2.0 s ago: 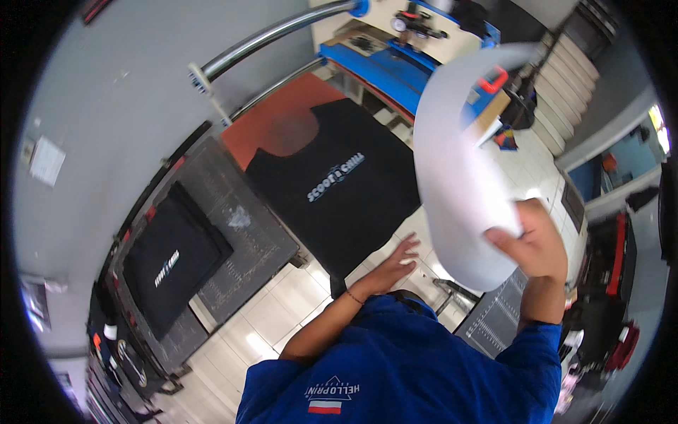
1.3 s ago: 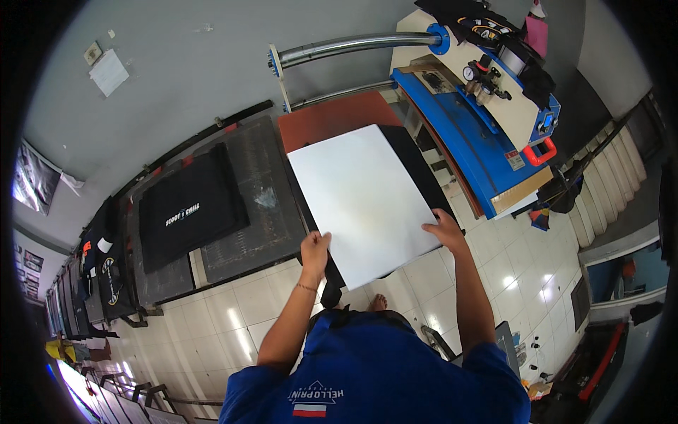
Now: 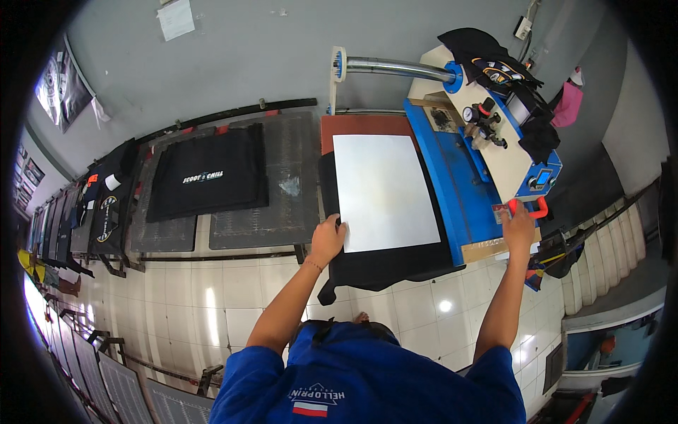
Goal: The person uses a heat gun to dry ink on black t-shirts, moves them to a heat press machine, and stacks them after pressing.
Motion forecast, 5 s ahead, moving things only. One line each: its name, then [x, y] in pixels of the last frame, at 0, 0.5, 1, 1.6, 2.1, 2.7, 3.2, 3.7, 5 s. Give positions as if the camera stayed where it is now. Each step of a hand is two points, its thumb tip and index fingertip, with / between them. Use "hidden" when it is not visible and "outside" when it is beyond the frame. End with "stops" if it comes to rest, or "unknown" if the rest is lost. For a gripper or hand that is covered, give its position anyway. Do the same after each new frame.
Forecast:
white protective sheet: [386, 192] [410, 192] hidden hidden hidden hidden hidden hidden hidden
black printed t-shirt: hidden hidden hidden hidden [57, 245] [57, 245] [57, 245] [57, 245] [31, 232]
blue and cream heat press head with red handle: [482, 164] [479, 165] [482, 165] [446, 158] stops
left hand: [343, 225]/[337, 219] [319, 326]/[316, 325] [312, 338]/[313, 341] [291, 365]/[293, 369] [243, 357]/[250, 361] [210, 379]/[220, 378] [99, 345]/[103, 346] [52, 291]/[56, 291] unknown
right hand: [506, 210]/[517, 201] [545, 213]/[555, 191] [546, 208]/[557, 189] [344, 334]/[341, 322] [293, 310]/[298, 307] [86, 303]/[87, 301] [72, 291]/[76, 291] [57, 257]/[62, 245] [34, 266]/[36, 257]

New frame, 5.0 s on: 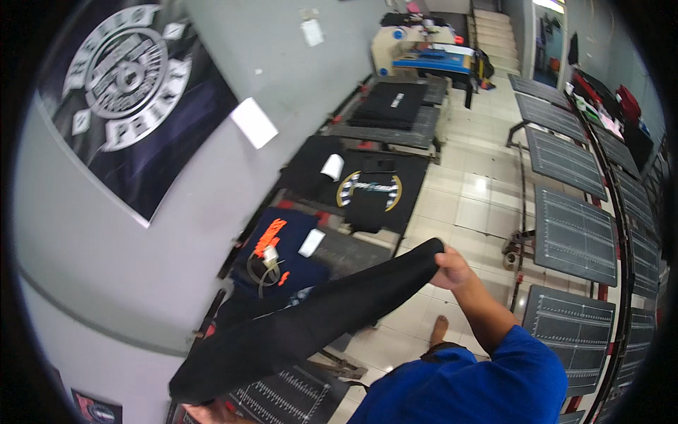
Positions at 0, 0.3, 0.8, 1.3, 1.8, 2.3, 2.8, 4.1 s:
black printed t-shirt: [307, 321] [460, 206] [504, 110] [517, 65] [521, 64] [519, 42] [524, 77] [510, 68]
left hand: [184, 392]/[183, 374] [333, 233]/[322, 220] [446, 110]/[444, 110] [480, 60]/[477, 57] [497, 49]/[500, 50] [499, 39]/[501, 40] [498, 87]/[498, 89] [458, 137]/[458, 142]
right hand: [439, 258]/[416, 252] [535, 182]/[526, 176] [561, 140]/[560, 143] [559, 92]/[562, 96] [559, 72]/[557, 73] [563, 59]/[563, 61] [555, 113]/[554, 116] [459, 44]/[458, 43]

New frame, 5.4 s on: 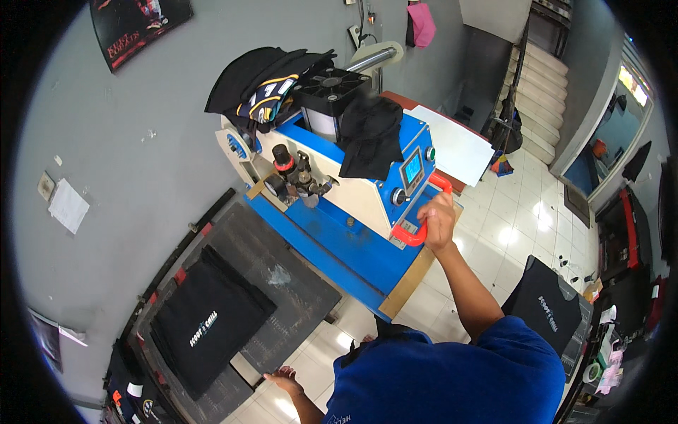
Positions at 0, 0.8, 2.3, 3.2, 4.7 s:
white protective sheet: hidden [273, 212] [273, 212] [500, 297] hidden
black printed t-shirt: [445, 235] [445, 235] [445, 235] [375, 247] [318, 341]
blue and cream heat press head with red handle: [344, 196] [359, 192] [419, 114] [414, 106] [414, 106]
left hand: [264, 374]/[282, 366] [263, 378]/[279, 368] [348, 323]/[371, 318] [343, 320]/[346, 310] [269, 396]/[260, 376]
right hand: [431, 210]/[424, 218] [439, 197]/[435, 202] [458, 131]/[467, 119] [518, 355]/[516, 356] [391, 301]/[389, 300]

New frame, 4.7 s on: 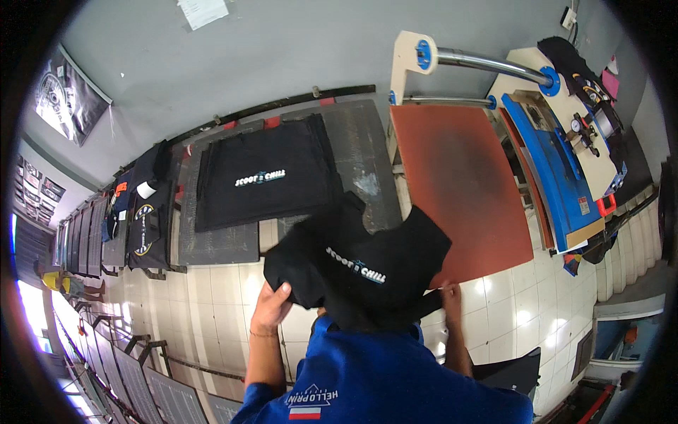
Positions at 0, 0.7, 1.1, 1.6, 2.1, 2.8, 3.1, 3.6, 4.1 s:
black printed t-shirt: [358, 267] [282, 244] [231, 133] [279, 235] [286, 233] [273, 213] [270, 215] [276, 219] [276, 219]
left hand: [287, 285]/[291, 260] [139, 232]/[145, 218] [99, 185]/[104, 175] [193, 278]/[196, 274] [223, 308]/[222, 309] [299, 195]/[295, 179] [301, 166]/[292, 152] [200, 256]/[191, 251] [384, 327]/[388, 326]
right hand: [443, 283]/[439, 281] [385, 207]/[387, 174] [315, 59]/[302, 58] [338, 261]/[341, 244] [354, 291]/[356, 293] [301, 161]/[300, 143] [314, 144]/[319, 139] [403, 340]/[406, 340] outside

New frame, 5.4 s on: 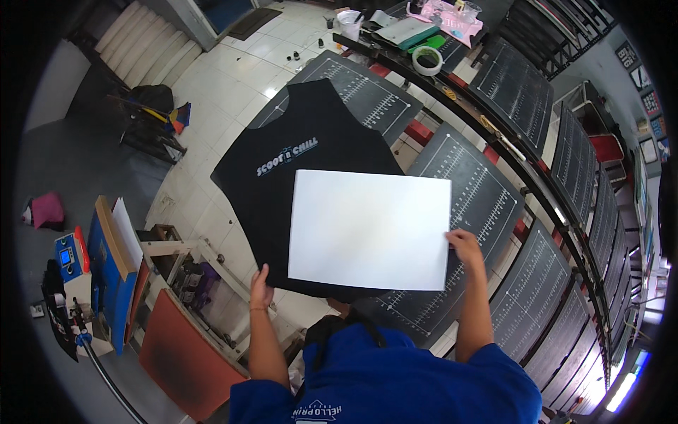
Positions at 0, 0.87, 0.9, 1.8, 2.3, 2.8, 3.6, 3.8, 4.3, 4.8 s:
white protective sheet: [369, 229] [394, 239] [400, 232] [357, 253] stops
black printed t-shirt: [284, 196] [277, 237] [277, 238] [254, 287] [191, 420] [143, 417] [205, 354] [202, 346] [215, 336] [211, 342]
left hand: [266, 265]/[270, 259] [239, 310]/[243, 303] [240, 312]/[244, 304] [207, 358]/[213, 347] outside unknown
right hand: [447, 235]/[446, 237] [433, 191]/[438, 185] [445, 190]/[450, 184] [335, 226]/[342, 225] [53, 279]/[57, 264] unknown

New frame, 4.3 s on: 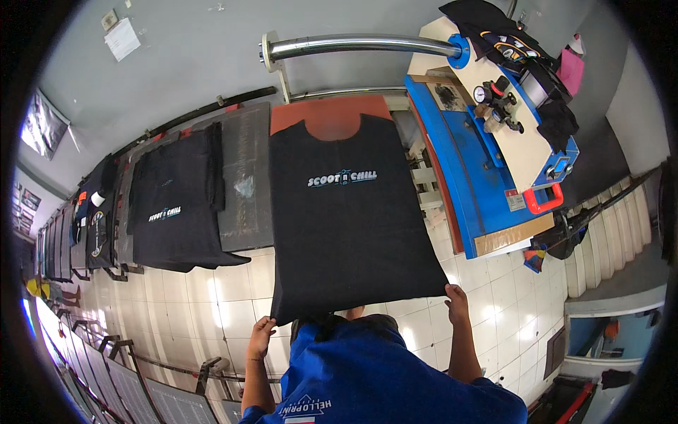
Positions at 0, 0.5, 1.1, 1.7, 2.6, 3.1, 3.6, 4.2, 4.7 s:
white protective sheet: outside outside outside [387, 227] [346, 191] [348, 178] [371, 179] [417, 171] hidden
black printed t-shirt: [350, 223] [347, 198] stops
left hand: [275, 320]/[276, 325] [261, 294]/[262, 295] [281, 316]/[281, 311] [336, 307]/[340, 281] [299, 182]/[290, 190] [301, 165]/[293, 172] [326, 194]/[318, 192] [356, 250]/[350, 247] [344, 307]/[338, 305]
right hand: [448, 285]/[448, 289] [419, 349]/[416, 349] outside [341, 233]/[348, 240] [547, 212]/[555, 203] [526, 205]/[536, 201] [525, 215]/[538, 208] [563, 196]/[572, 179] [563, 197]/[570, 179]

